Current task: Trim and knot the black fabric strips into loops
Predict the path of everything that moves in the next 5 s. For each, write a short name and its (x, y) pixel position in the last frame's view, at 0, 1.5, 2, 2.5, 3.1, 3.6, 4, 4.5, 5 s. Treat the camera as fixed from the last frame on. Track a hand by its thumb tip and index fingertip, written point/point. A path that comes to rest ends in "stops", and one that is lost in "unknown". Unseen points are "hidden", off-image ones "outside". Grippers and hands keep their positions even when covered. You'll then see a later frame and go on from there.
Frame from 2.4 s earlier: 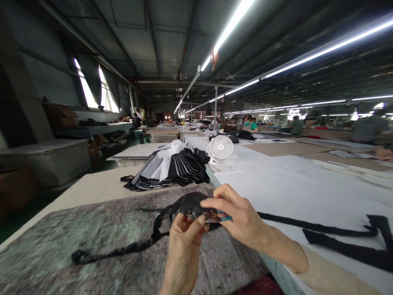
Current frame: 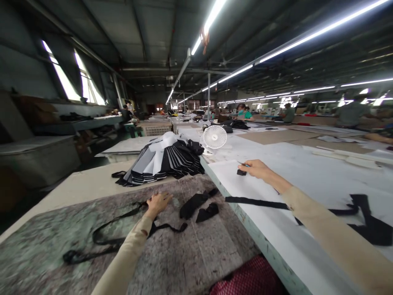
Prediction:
blue-handled thread snips: (246, 165) (223, 179) (223, 181) (212, 192) (229, 171) (210, 201) (213, 192) (213, 192) (216, 188)
long thin black fabric trimming: (114, 229) (114, 229) (114, 229) (114, 229) (114, 229) (114, 229) (111, 236) (135, 228) hidden
short curved black fabric strip: (243, 171) (258, 171) stops
black fabric scraps: (199, 206) (212, 206) (208, 194) (210, 195) (223, 177) (204, 205) hidden hidden hidden
left hand: (171, 197)/(169, 197) (208, 209)/(205, 203) (208, 191)/(210, 191) (208, 184)/(218, 189) (212, 192)/(209, 193) (205, 196)/(203, 195) (165, 220)/(162, 211) (175, 215)/(174, 215) unknown
right hand: (239, 167)/(241, 170) (219, 182)/(219, 184) (217, 183)/(216, 184) (211, 196)/(204, 184) (220, 172)/(224, 182) (204, 206)/(195, 192) (205, 194)/(201, 192) (204, 193)/(202, 194) (209, 188)/(208, 190)

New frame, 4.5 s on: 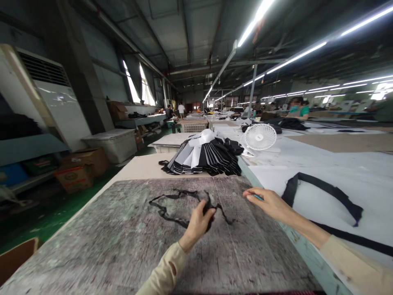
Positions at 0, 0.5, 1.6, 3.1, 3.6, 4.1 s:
blue-handled thread snips: (257, 197) (261, 193) hidden (249, 200) hidden hidden
long thin black fabric trimming: (184, 209) hidden (229, 213) (240, 222) (222, 218) (217, 222)
right hand: (247, 195)/(244, 196) (253, 192)/(249, 193) (243, 197)/(238, 190) (240, 200)/(242, 200) unknown

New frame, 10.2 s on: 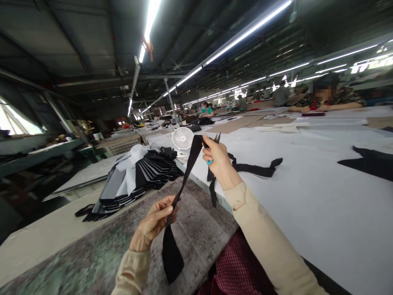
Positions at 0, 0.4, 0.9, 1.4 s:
blue-handled thread snips: (214, 149) (211, 127) (226, 119) (256, 124)
wide black fabric strip: (186, 176) (179, 167) (180, 161) (194, 173)
left hand: (174, 207)/(178, 202) (148, 216)/(147, 223) (135, 216)/(131, 226) (130, 217)/(130, 219)
right hand: (201, 132)/(209, 142) (206, 114)/(211, 121) (208, 121)/(219, 119) (243, 136)/(245, 134)

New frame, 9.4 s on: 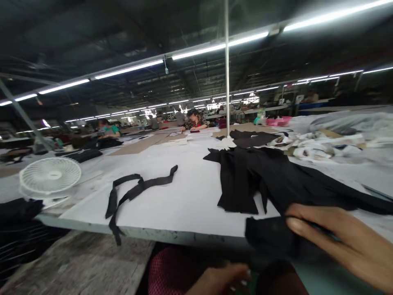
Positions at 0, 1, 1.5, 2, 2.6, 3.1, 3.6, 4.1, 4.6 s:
blue-handled thread snips: hidden outside outside outside hidden hidden hidden hidden (94, 279)
left hand: (239, 282)/(233, 250) outside outside outside outside outside outside outside outside

